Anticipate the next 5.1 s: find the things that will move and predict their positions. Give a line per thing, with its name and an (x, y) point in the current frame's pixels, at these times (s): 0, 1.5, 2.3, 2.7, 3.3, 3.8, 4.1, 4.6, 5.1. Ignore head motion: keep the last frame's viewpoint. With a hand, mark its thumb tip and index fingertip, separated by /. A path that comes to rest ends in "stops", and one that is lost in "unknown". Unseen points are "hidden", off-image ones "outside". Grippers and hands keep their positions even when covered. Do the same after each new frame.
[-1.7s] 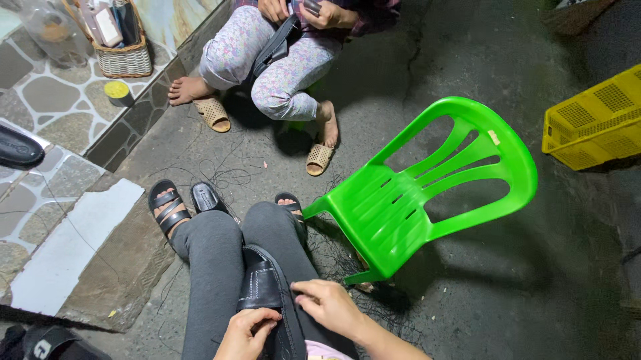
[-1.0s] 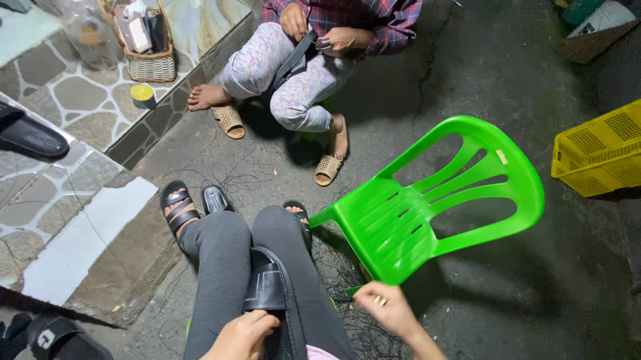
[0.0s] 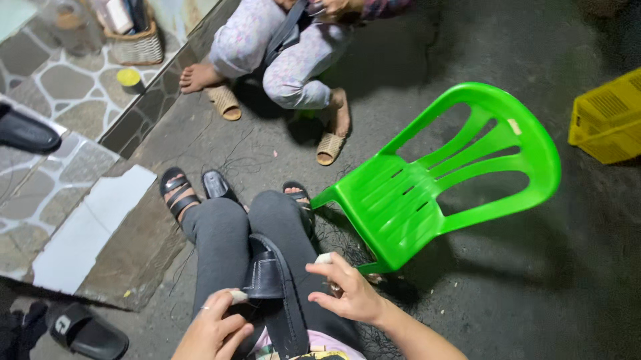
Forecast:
black leather slide sandal: (274, 290) (266, 279) (271, 284) (269, 282) (268, 291) (267, 291) (270, 290) (276, 299) (268, 284)
stitching awl with wooden handle: hidden (300, 283) (326, 278) (323, 277) (307, 282) (295, 286) (294, 283) (292, 277) (290, 271)
left hand: (252, 325)/(240, 331) (250, 306)/(263, 316) (267, 320)/(275, 331) (253, 332)/(265, 340) (259, 321)/(273, 330) (277, 336)/(278, 347) (206, 297)/(207, 294) (282, 313)/(265, 244) (285, 285)/(270, 263)
right hand: (310, 297)/(308, 268) (291, 271)/(276, 262) (309, 280)/(296, 281) (302, 280)/(292, 280) (297, 280)/(289, 269) (289, 277)/(273, 262) (302, 277)/(297, 246) (325, 285)/(315, 265) (289, 280)/(289, 255)

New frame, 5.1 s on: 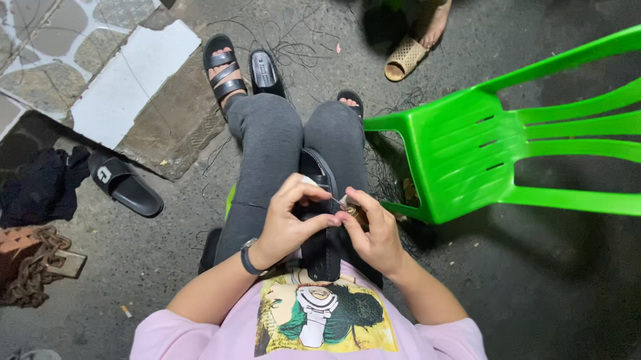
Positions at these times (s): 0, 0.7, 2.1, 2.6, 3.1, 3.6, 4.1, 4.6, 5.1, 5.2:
black leather slide sandal: (319, 213) (321, 220) (321, 211) (324, 212) (328, 205) (330, 200) (323, 201) (328, 206) stops
left hand: (340, 223)/(328, 195) (319, 208)/(317, 212) (327, 220)/(327, 167) (324, 218)/(326, 168) (338, 225)/(345, 172) (343, 235)/(343, 158) (333, 230)/(335, 165) (339, 229)/(339, 165) stops
right hand: (342, 216)/(350, 191) (346, 216)/(352, 199) (353, 205)/(344, 194) (353, 203)/(344, 192) (358, 208)/(351, 198) stops

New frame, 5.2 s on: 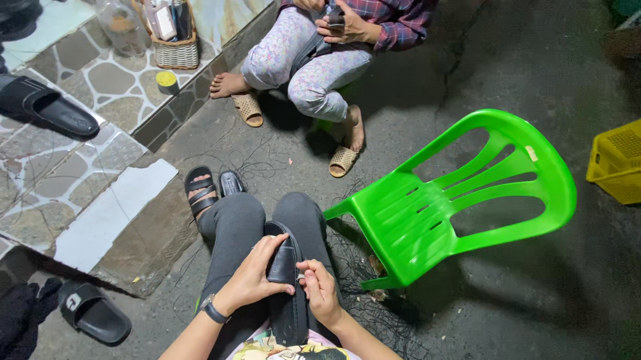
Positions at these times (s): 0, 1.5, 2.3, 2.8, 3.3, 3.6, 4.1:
stitching awl with wooden handle: hidden (300, 277) (303, 278) (308, 274) (313, 269) hidden hidden
right hand: (310, 273)/(299, 267) (309, 274)/(298, 268) (311, 275)/(302, 268) (346, 269)/(342, 251) (322, 277)/(310, 264) (312, 273)/(300, 266) (305, 279)/(301, 275)

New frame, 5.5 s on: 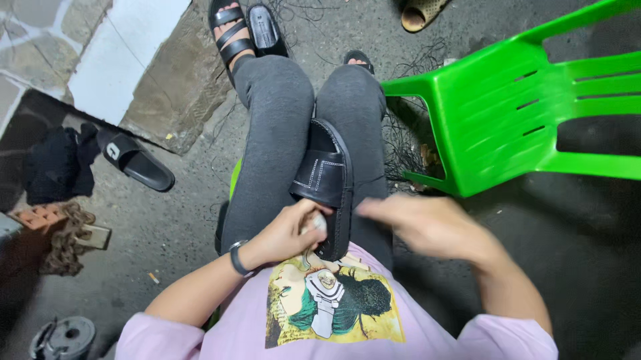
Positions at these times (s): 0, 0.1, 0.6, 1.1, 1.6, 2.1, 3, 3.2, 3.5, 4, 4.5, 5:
stitching awl with wooden handle: hidden hidden (517, 221) (359, 199) hidden hidden hidden hidden hidden hidden (519, 166) (365, 195)
black sewing thread: (363, 186) (371, 182) (444, 182) hidden hidden hidden hidden hidden (371, 183) (351, 191) (448, 161) hidden
left hand: (324, 235)/(330, 219) (310, 234)/(321, 223) (142, 182)/(153, 178) (279, 214)/(283, 229) (292, 199)/(281, 140) (342, 217)/(355, 141) (327, 199)/(322, 191) (328, 206)/(326, 200) (326, 208)/(326, 207) (310, 221)/(320, 216) (161, 190)/(177, 175) (289, 219)/(283, 226)
right hand: (395, 226)/(362, 209) (358, 231)/(345, 232) (590, 203)/(586, 203) (354, 186)/(342, 168) (365, 196)/(350, 179) (368, 196)/(347, 180) (355, 192)/(351, 183) (361, 195)/(353, 183) (449, 207)/(406, 179) (356, 200)/(350, 193) (495, 162)/(502, 153) (357, 185)/(347, 166)

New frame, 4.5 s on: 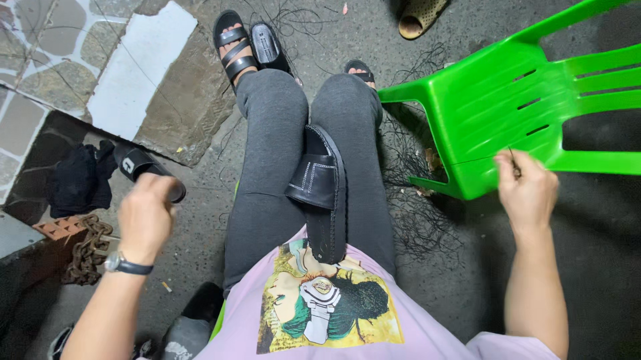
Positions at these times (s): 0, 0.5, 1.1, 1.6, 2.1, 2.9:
stitching awl with wooden handle: (515, 168) (359, 202) hidden hidden hidden hidden
black sewing thread: (441, 165) hidden hidden hidden hidden (364, 179)
left hand: (168, 203)/(183, 189) (286, 226)/(281, 234) (253, 195)/(244, 169) (338, 221)/(325, 147) (307, 240)/(320, 236) (326, 206)/(328, 206)
right hand: (491, 164)/(497, 156) (351, 192)/(341, 174) (354, 200)/(339, 178) (354, 198)/(340, 183) (349, 198)/(346, 187) (430, 195)/(399, 168)

